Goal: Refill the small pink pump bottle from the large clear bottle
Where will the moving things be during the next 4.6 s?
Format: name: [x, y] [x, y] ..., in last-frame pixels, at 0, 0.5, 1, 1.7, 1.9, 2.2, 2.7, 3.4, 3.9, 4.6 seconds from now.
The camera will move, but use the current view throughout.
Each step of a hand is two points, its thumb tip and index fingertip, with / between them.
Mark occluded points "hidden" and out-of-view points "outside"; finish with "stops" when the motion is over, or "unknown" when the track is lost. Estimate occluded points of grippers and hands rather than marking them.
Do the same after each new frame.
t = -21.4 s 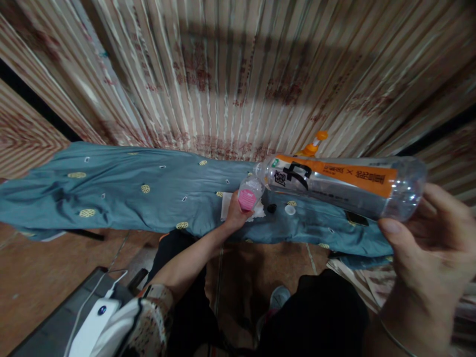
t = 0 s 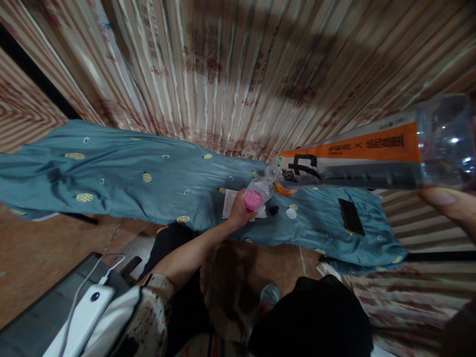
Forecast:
large clear bottle with orange label: hidden hidden [324, 207] [288, 229] [278, 230] [270, 234] [250, 249] [248, 253] [252, 253] [257, 257]
white bottle cap: [292, 213] [292, 213] [292, 213] [292, 213] [292, 213] [292, 213] [292, 213] [289, 209] [291, 220] [299, 266]
left hand: [255, 214]/[248, 192] [256, 213]/[250, 191] [257, 212]/[246, 184] [260, 214]/[243, 183] [253, 213]/[236, 184] [247, 240]/[239, 211] [252, 282]/[243, 243] [242, 279]/[235, 246] [244, 281]/[238, 248] [242, 277]/[242, 245]

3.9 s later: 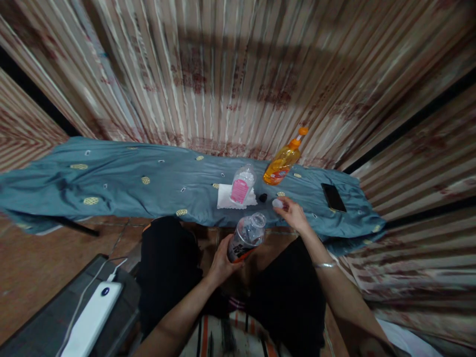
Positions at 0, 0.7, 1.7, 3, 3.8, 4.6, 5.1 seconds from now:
large clear bottle with orange label: [246, 237] [250, 239] [242, 232] [197, 197] [179, 167] stops
white bottle cap: [277, 204] [278, 228] [271, 224] [224, 182] [176, 145] [170, 142] [170, 142]
small black cap: [263, 197] [263, 197] [263, 197] [263, 197] [263, 197] [265, 197] [250, 164]
left hand: [242, 263]/[234, 235] [240, 259]/[237, 232] [218, 246]/[220, 221] [185, 213]/[173, 193] [193, 185]/[170, 170] [200, 194]/[172, 174] [246, 199]/[240, 176]
right hand: [269, 206]/[271, 200] [275, 241]/[273, 221] [267, 227]/[268, 225] [216, 185]/[225, 183] [242, 150]/[243, 148] [257, 198]/[259, 192] [254, 172]/[245, 165]

